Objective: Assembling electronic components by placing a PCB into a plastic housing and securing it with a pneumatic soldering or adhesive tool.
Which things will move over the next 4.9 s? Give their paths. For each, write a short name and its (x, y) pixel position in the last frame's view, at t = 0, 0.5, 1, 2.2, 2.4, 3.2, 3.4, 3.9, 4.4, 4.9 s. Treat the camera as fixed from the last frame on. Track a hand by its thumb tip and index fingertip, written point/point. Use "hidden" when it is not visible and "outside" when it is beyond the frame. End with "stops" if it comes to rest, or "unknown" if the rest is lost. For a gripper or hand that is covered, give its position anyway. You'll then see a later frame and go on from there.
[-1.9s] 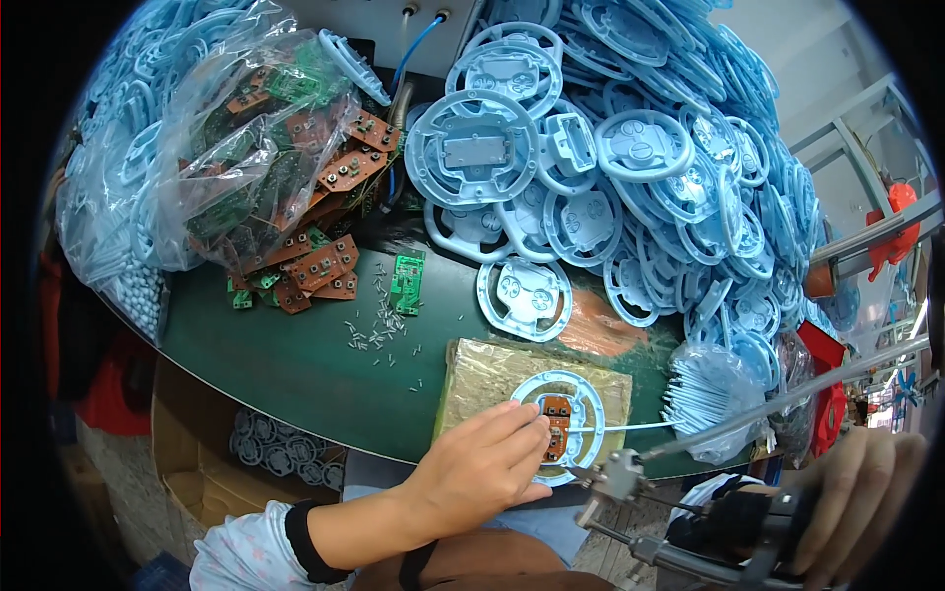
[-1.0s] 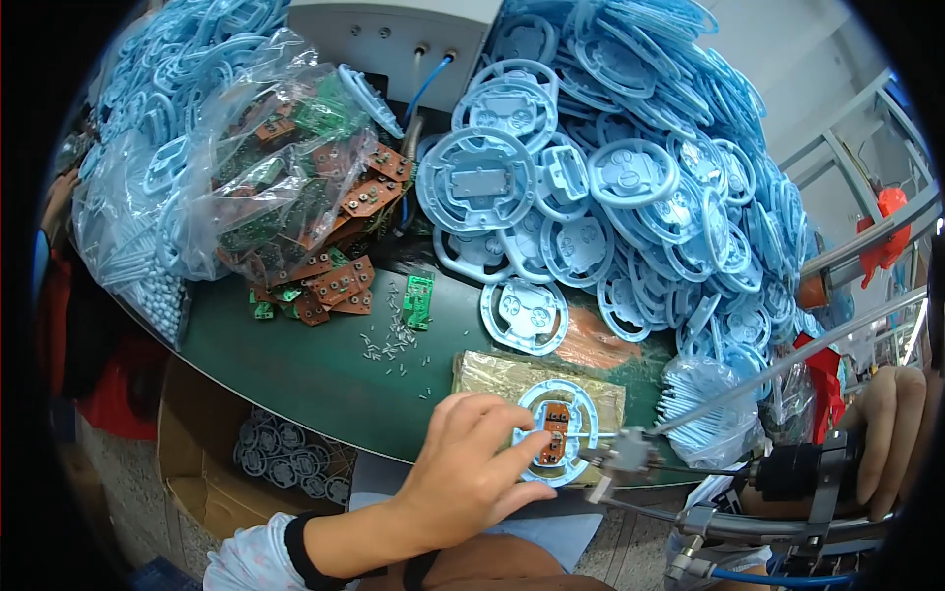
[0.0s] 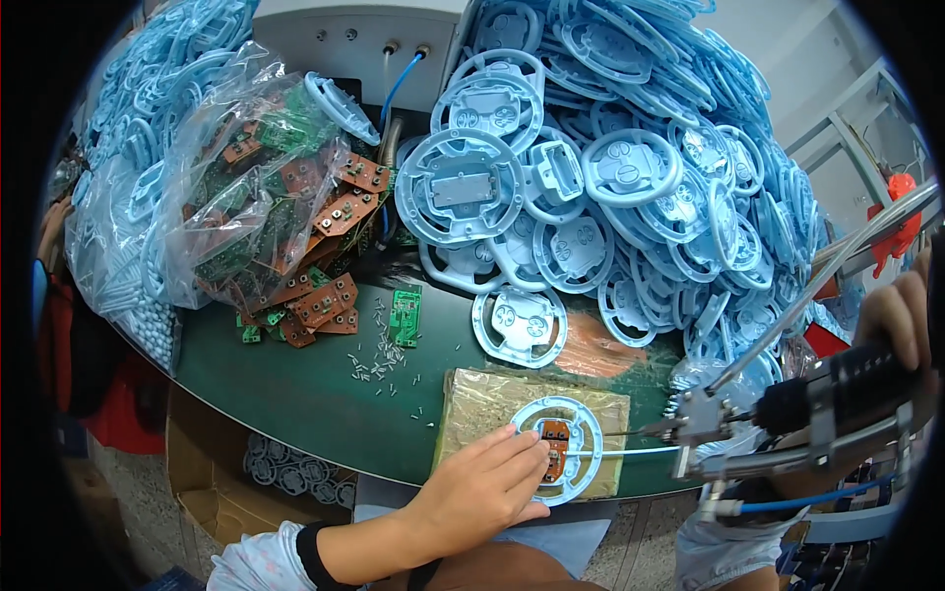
black pneumatic screwdriver: (820, 399) (764, 379) (756, 387) (790, 411) (785, 410) (767, 408) (772, 410) (772, 412) (782, 411) (853, 314)
blue wheel-shaped back housing: (555, 451) (559, 453) (557, 452) (589, 446) (573, 449) (574, 449) (574, 449) (568, 447) stops
brown and green circuit board: (552, 451) (556, 454) (556, 453) (588, 447) (574, 446) (575, 446) (575, 447) (568, 446) stops
left hand: (546, 512)/(549, 464) (544, 515)/(545, 465) (545, 512)/(549, 464) (575, 471)/(560, 408) (570, 472)/(556, 414) unknown

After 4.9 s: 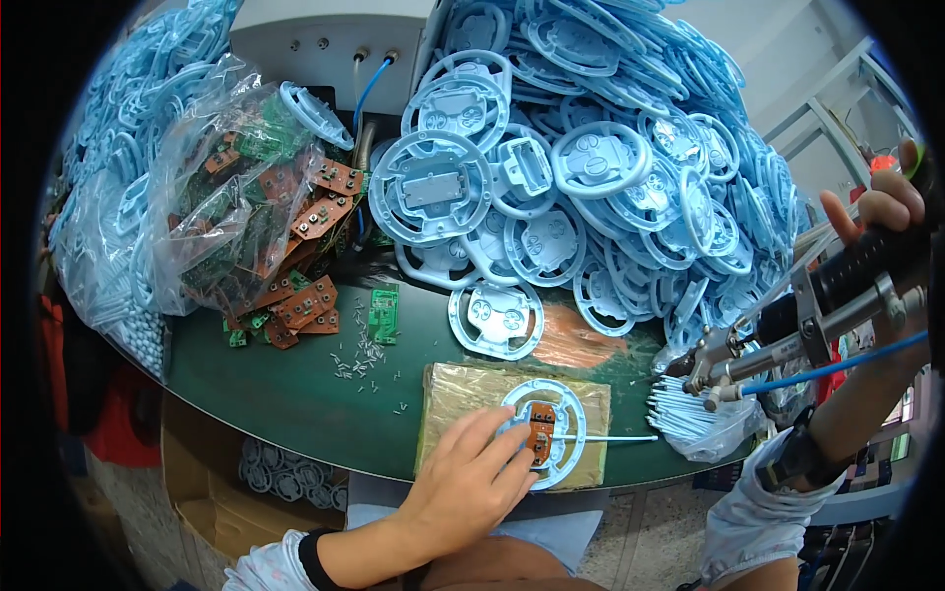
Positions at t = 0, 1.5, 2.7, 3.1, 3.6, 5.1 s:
black pneumatic screwdriver: (827, 290) (712, 378) (850, 236) (840, 170) stops
blue wheel-shaped back housing: (540, 434) (538, 430) (553, 451) (553, 451) (560, 454) (544, 422)
thin blue plastic rod: (605, 439) (588, 433) (621, 425) (637, 423) (655, 420) (509, 527)
blue wheel-shaped front cover: (496, 316) (496, 316) (513, 292) (594, 390) (564, 443) (537, 406)
left hand: (528, 481)/(528, 454) (528, 495)/(533, 459) (483, 312)/(486, 300) (540, 404)/(550, 400) (523, 442)/(537, 422) (533, 463)/(549, 369)

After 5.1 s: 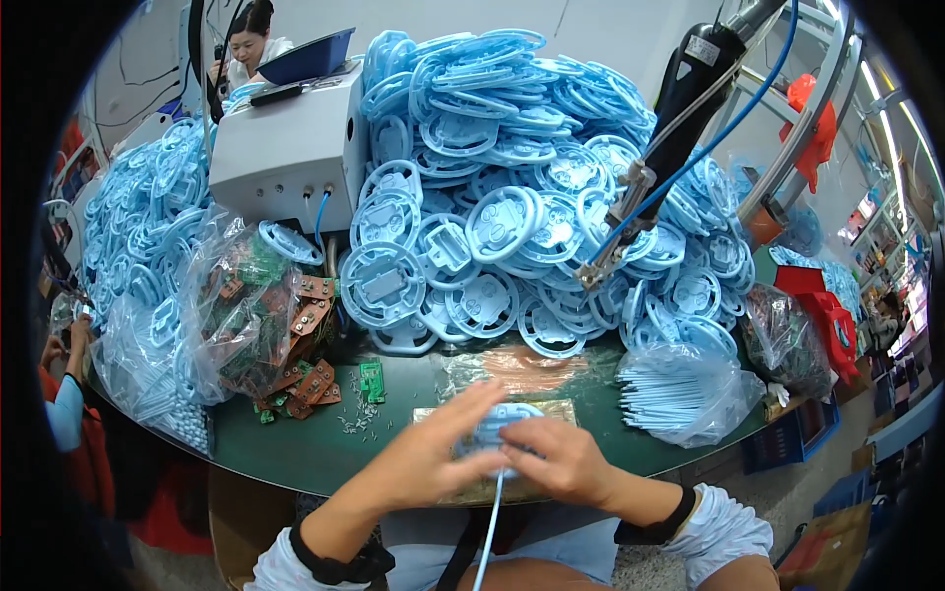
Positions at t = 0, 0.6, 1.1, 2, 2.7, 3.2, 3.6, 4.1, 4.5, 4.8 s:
black pneumatic screwdriver: (673, 133) (717, 175) (589, 424) (530, 490) (495, 467) (474, 452) (520, 422) (568, 387) (567, 380) (574, 373)
blue wheel-shaped back housing: (499, 437) (508, 454) (489, 450) (503, 449) (499, 450) (502, 444) (487, 453) (475, 455) (483, 453) (499, 468)
blue wheel-shaped front cover: (499, 428) (509, 459) (492, 454) (507, 452) (504, 453) (508, 448) (490, 457) (477, 459) (484, 457) (500, 471)
left hand: (499, 472)/(496, 395) (482, 494)/(512, 422) (491, 497)/(499, 417) (497, 491)/(509, 414) (497, 489)/(506, 414) (501, 490)/(511, 410) (484, 503)/(510, 428) (489, 485)/(521, 456) (492, 495)/(527, 457) (491, 510)/(520, 447)
right hand: (518, 467)/(508, 448) (714, 176)/(685, 125) (715, 386)/(693, 364) (690, 536)/(720, 254) unknown

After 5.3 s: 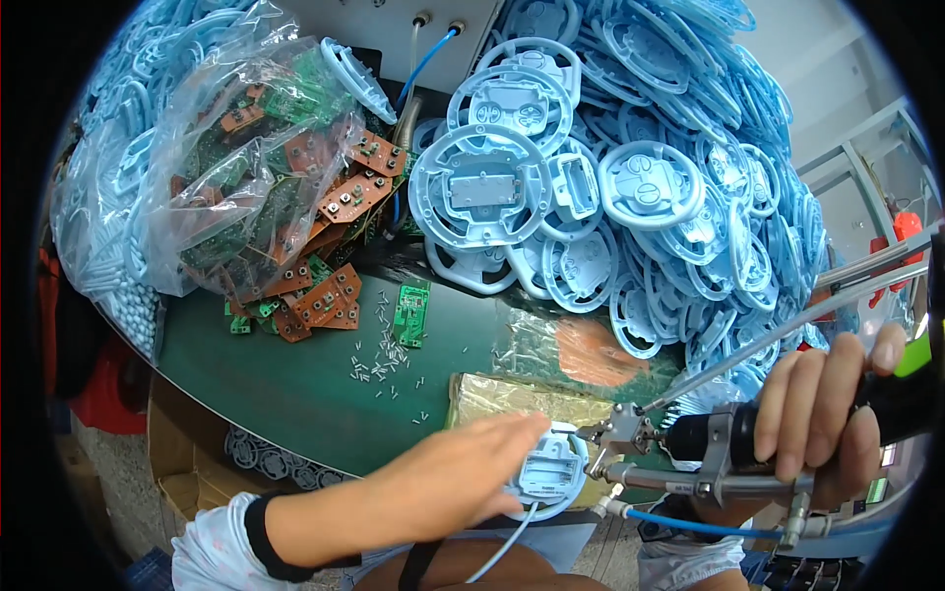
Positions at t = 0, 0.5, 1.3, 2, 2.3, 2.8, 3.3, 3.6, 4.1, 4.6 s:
black pneumatic screwdriver: (746, 434) (774, 497) (785, 438) (843, 321) (829, 289) (822, 250) (827, 261) (798, 181) (787, 225) (787, 225)
blue wheel-shaped back housing: (480, 189) (480, 189) (480, 189) (480, 189) (476, 193) (533, 468) (572, 481) stops
brown and green circuit board: (411, 315) (411, 315) (411, 315) (411, 315) (411, 315) (411, 315) (412, 304) (374, 343) (313, 411) (343, 431)
left hand: (527, 513)/(557, 426) (516, 492)/(538, 411) (516, 505)/(534, 438) (363, 279)/(369, 210) (446, 159)/(437, 143) (539, 448)/(578, 459) (418, 322)/(398, 315) (374, 299)/(362, 294) (304, 409)/(294, 409) (335, 433)/(331, 419)

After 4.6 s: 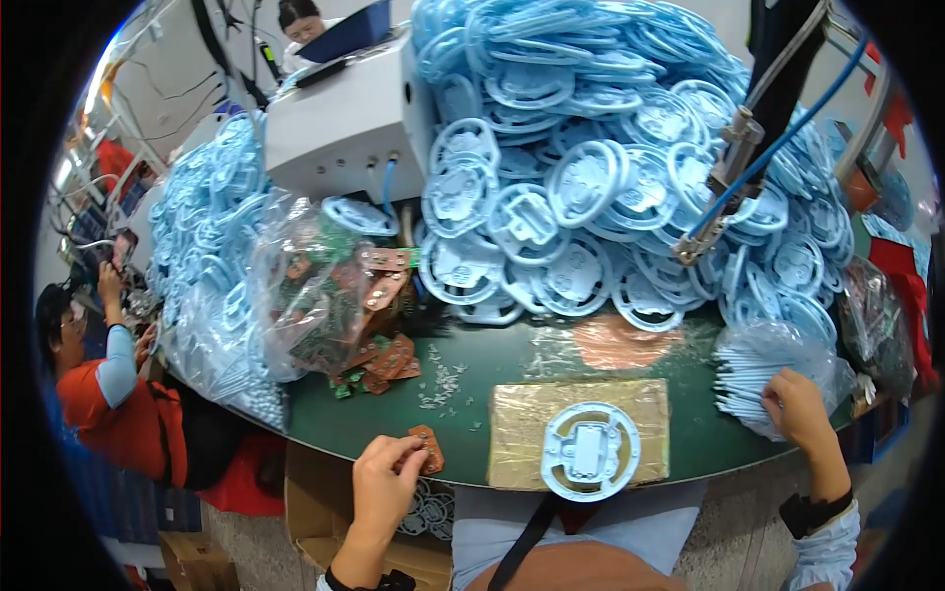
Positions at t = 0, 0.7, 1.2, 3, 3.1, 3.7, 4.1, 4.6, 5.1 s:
black pneumatic screwdriver: (768, 103) (768, 103) (768, 103) (843, 166) (851, 207) (832, 408) (833, 410) (811, 447) (844, 424)
brown and green circuit board: (427, 449) (564, 475) (570, 475) (591, 441) (592, 438) (592, 437) (592, 439) (594, 437) (589, 452)
thin blue plastic rod: hidden (702, 447) (672, 458) (672, 447) (671, 444) hidden hidden hidden (656, 452)
left hand: (422, 453)/(418, 443) (551, 486)/(560, 472) (558, 490)/(566, 475) (584, 485)/(608, 454) (588, 485)/(609, 454) (598, 484)/(612, 455) (599, 484)/(613, 456) (600, 485)/(614, 456) (591, 508)/(584, 464)
right hand: (770, 404)/(772, 398) (684, 455)/(683, 447) (649, 468)/(649, 461) (778, 115)/(752, 110) (787, 132)/(770, 142) (802, 342)/(760, 111) (819, 348)/(806, 357) (783, 426)/(783, 399) (839, 384)/(838, 78)

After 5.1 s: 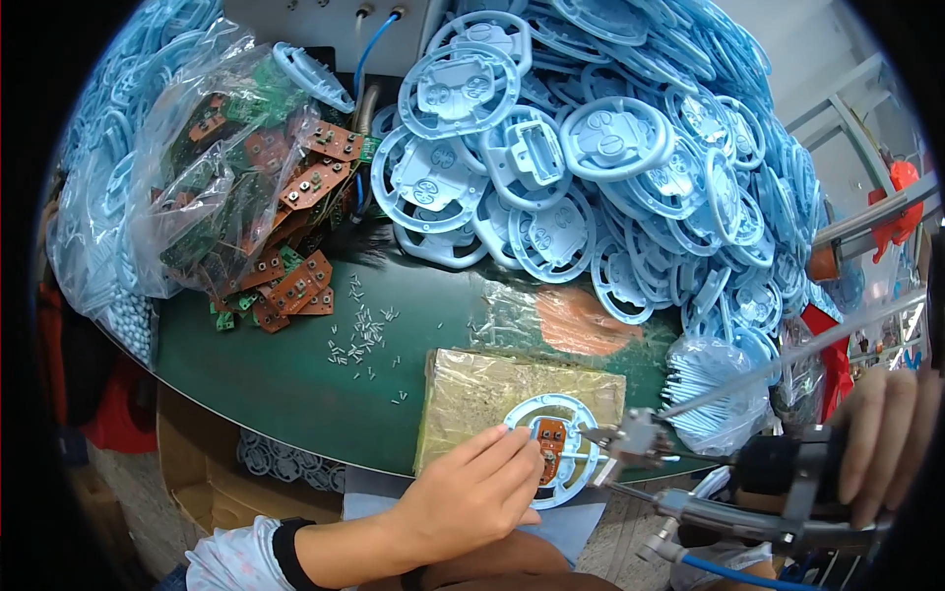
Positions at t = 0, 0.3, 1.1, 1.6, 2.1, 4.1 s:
black pneumatic screwdriver: (797, 467) (755, 440) (744, 485) (733, 516) (779, 558) (881, 150)
blue wheel-shaped back housing: (549, 451) (553, 451) (546, 428) (544, 427) (540, 425) (567, 449)
brown and green circuit board: (548, 451) (551, 451) (545, 428) (542, 427) (538, 425) (565, 451)
thin blue plastic rod: (620, 460) (613, 458) (616, 430) (614, 427) (607, 427) (648, 442)
blue wheel-shaped front cover: (459, 89) (459, 89) (459, 89) (459, 89) (459, 89) (533, 333)
left hand: (537, 512)/(535, 462) (534, 512)/(535, 462) (535, 497)/(535, 433) (540, 493)/(537, 437) (532, 494)/(536, 435) (523, 404)/(511, 349)

